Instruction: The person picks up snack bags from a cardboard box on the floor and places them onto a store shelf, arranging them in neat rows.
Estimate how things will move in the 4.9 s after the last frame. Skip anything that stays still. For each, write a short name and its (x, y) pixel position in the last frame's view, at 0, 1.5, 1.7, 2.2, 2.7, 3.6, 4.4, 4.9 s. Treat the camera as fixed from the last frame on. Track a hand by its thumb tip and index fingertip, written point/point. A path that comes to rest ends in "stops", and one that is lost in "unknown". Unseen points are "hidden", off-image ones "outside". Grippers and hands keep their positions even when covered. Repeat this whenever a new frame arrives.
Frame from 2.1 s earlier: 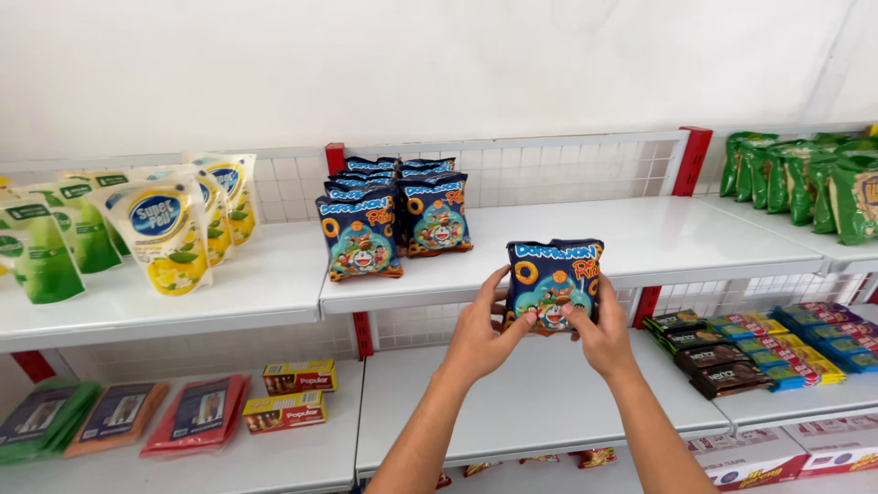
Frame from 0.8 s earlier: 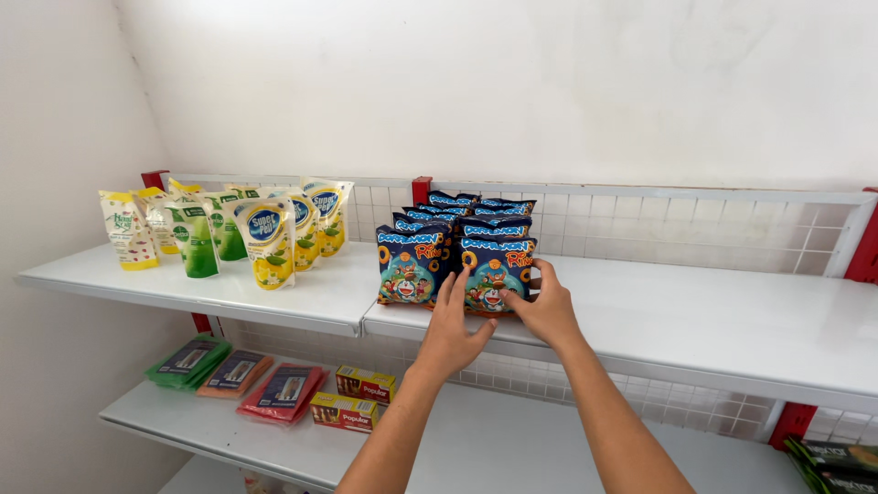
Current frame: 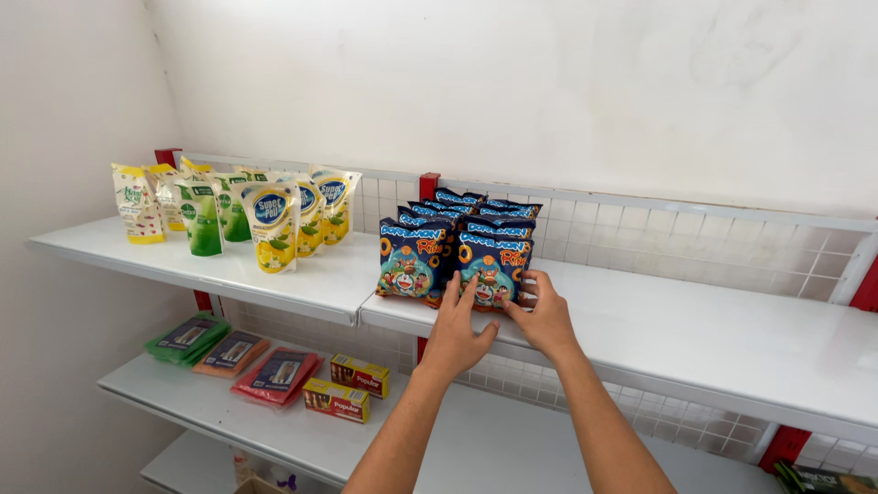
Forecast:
left hand: (496, 326)/(475, 278) outside outside outside outside outside outside outside
right hand: (500, 304)/(521, 278) outside outside outside outside outside outside outside

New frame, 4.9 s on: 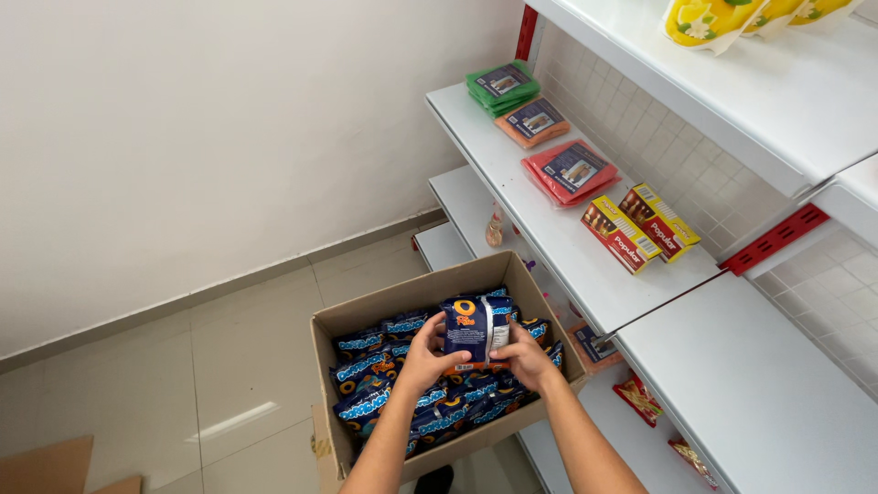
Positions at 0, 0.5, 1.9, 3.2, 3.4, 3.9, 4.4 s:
blue Doraemon snack bag: (477, 332) (479, 317) outside outside outside outside outside
left hand: (469, 358)/(446, 313) (461, 334)/(443, 313) outside outside outside outside outside
right hand: (488, 360)/(486, 321) (470, 346)/(497, 312) outside outside outside outside outside

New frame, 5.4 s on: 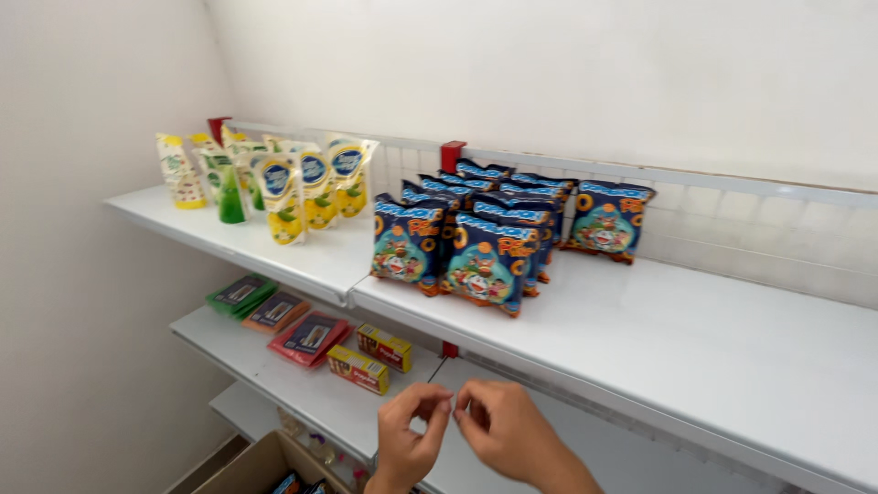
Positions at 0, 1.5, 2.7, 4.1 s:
left hand: (444, 402)/(449, 400) outside outside outside
right hand: (459, 407)/(464, 413) outside outside outside

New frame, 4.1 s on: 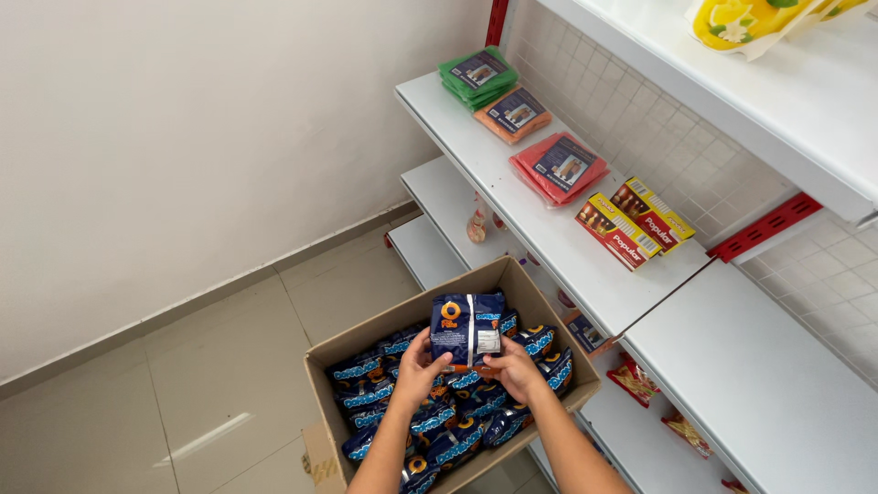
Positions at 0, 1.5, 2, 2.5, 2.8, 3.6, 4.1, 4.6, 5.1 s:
blue Doraemon snack bag: (466, 331) (528, 331) (743, 335) outside outside outside outside outside outside
left hand: (455, 354)/(439, 325) (538, 382)/(533, 362) (809, 449)/(791, 408) outside outside outside outside outside (614, 421)/(592, 430)
right hand: (479, 361)/(481, 334) (572, 380)/(573, 360) (876, 480)/outside outside outside outside outside outside (641, 382)/(652, 381)

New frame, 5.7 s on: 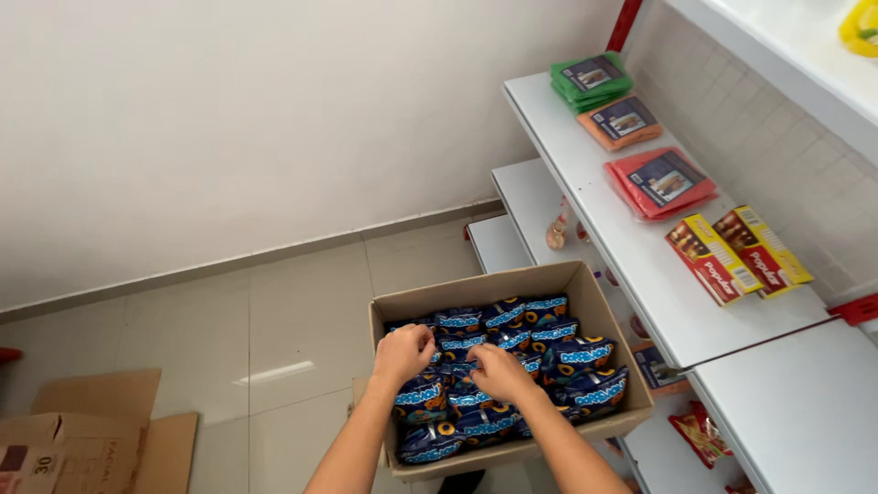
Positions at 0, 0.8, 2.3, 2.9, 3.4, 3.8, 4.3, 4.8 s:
blue Doraemon snack bag: (418, 399) (435, 364) (463, 344) (457, 342) (476, 336) (483, 337) (489, 339) (489, 344)
left hand: (430, 342)/(428, 346) (414, 317)/(415, 318) (458, 330)/(444, 338) (436, 339)/(443, 332) (460, 351)/(449, 325) (475, 358)/(463, 328) (468, 347)/(459, 333) (489, 361)/(483, 341)
right hand: (472, 372)/(469, 362) (451, 372)/(453, 367) (479, 363)/(489, 337) (480, 358)/(484, 344) (485, 359)/(490, 343) (494, 372)/(498, 343) (492, 350)/(508, 332) (510, 352)/(528, 322)

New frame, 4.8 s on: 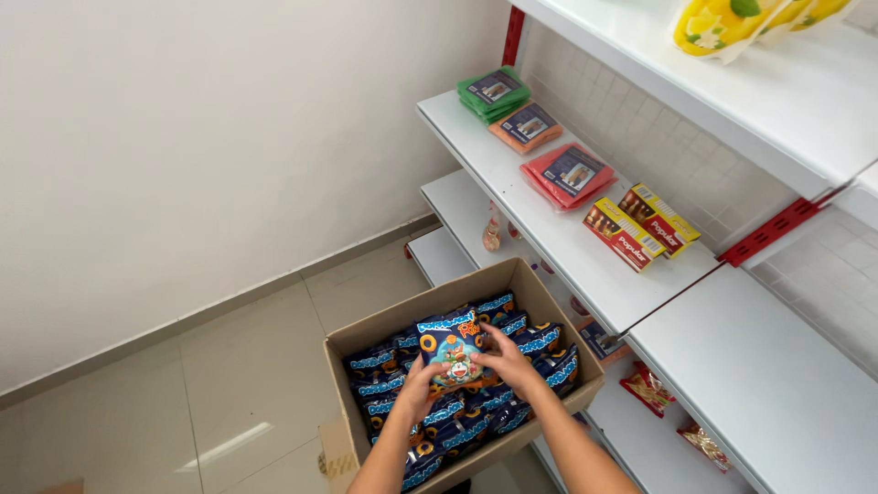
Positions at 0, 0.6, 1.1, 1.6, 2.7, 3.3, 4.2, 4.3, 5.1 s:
blue Doraemon snack bag: (451, 349) (544, 355) (740, 352) outside outside outside outside stops
left hand: (455, 364)/(445, 347) (529, 360)/(528, 344) (728, 379)/(711, 328) outside outside outside outside outside (558, 402)/(564, 398)
right hand: (473, 352)/(483, 320) (567, 365)/(580, 337) (798, 417)/(835, 374) outside outside outside outside outside (595, 398)/(592, 404)

